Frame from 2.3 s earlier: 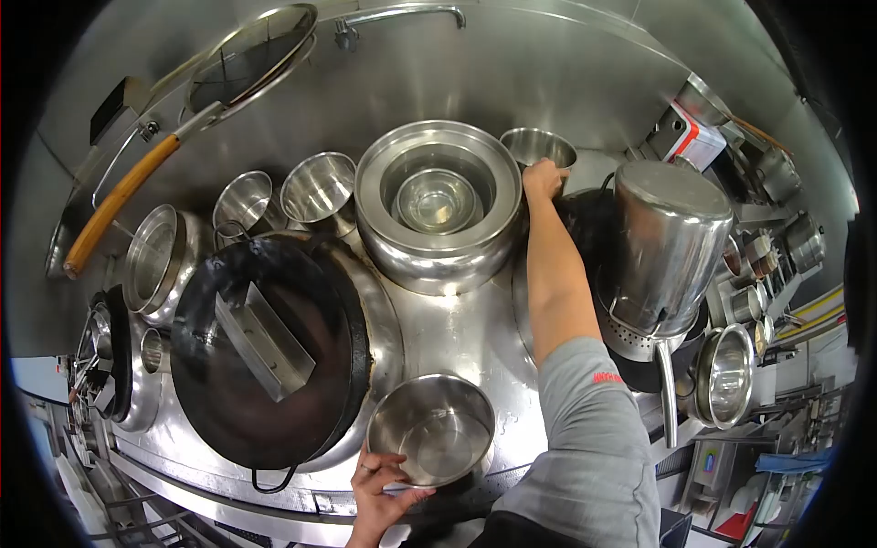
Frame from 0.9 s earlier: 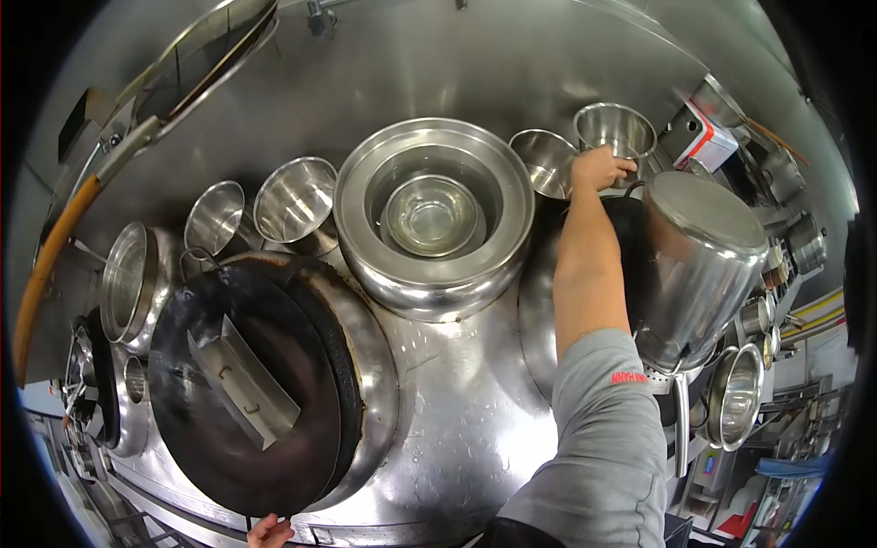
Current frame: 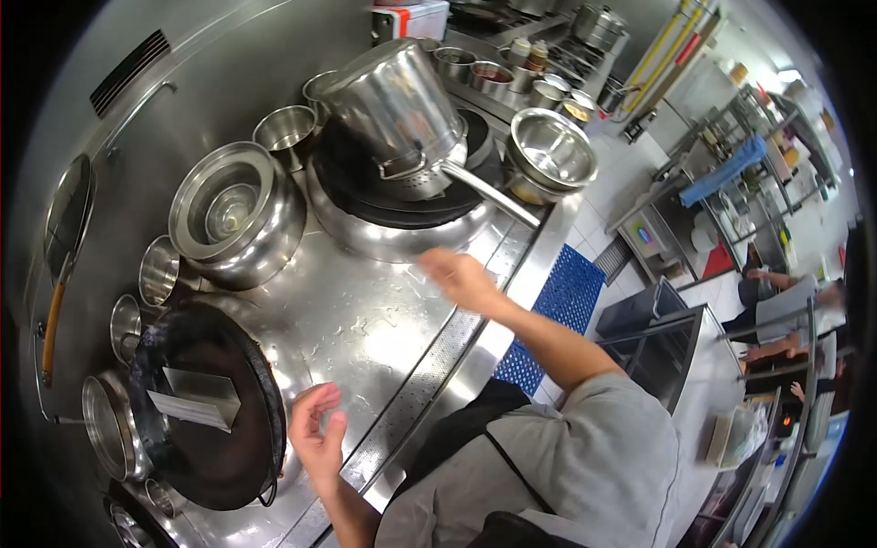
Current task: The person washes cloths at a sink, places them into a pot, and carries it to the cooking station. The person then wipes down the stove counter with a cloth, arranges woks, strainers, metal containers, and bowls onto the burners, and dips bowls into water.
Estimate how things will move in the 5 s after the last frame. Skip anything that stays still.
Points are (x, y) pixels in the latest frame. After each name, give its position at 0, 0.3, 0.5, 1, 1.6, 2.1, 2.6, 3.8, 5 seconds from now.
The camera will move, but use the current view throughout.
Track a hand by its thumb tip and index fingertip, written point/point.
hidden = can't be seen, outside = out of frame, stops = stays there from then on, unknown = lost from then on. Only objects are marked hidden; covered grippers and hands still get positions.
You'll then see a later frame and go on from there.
steel basin with brown-stained underside: (552, 148) (552, 149) (550, 150) (593, 119) (390, 281) (355, 329) (334, 326) (193, 503) (194, 473)
large steel basin with yellow-stained side: (534, 182) (535, 184) (527, 177) (546, 137) (343, 351) (365, 357) (388, 363) (340, 299) (181, 337)
left hand: (341, 412)/(324, 389) (382, 414)/(371, 395) (401, 402)/(387, 385) (411, 388)/(398, 371) (375, 378)/(340, 363) (382, 406)/(323, 411) (299, 403)/(304, 394) outside/(208, 537) (306, 534)/(297, 539)
right hand: (435, 264)/(427, 255) (573, 183)/(580, 194) (557, 173)/(555, 180) (606, 172)/(601, 165) (447, 296)/(442, 287) (413, 324)/(402, 303) (444, 373)/(415, 340) (395, 283)/(367, 289) (205, 305)/(221, 301)

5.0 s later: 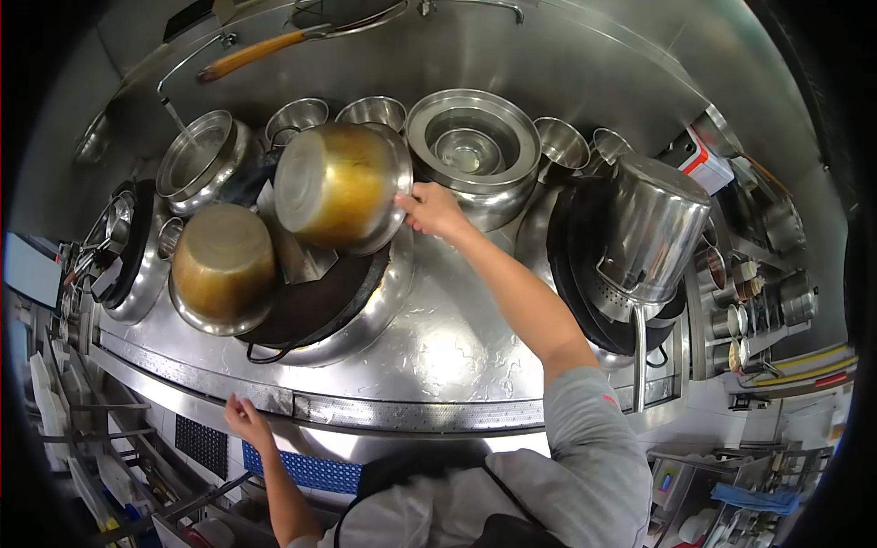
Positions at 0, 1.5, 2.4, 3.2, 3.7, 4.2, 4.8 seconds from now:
small shallow steel bowl: (466, 152) (462, 152) (522, 96) (492, 123) (465, 135) (537, 108) (488, 123)
left hand: (244, 399)/(232, 393) (285, 406)/(258, 399) (287, 410)/(259, 401) (323, 404)/(315, 393) (465, 227)/(456, 197) (464, 173)/(423, 153) (414, 168)/(416, 134)
right hand: (396, 198)/(407, 208) (489, 154)/(491, 154) (530, 113)/(527, 112) (510, 125)/(511, 105) (489, 142)/(488, 137) (537, 121)/(530, 117) (507, 123)/(509, 104)

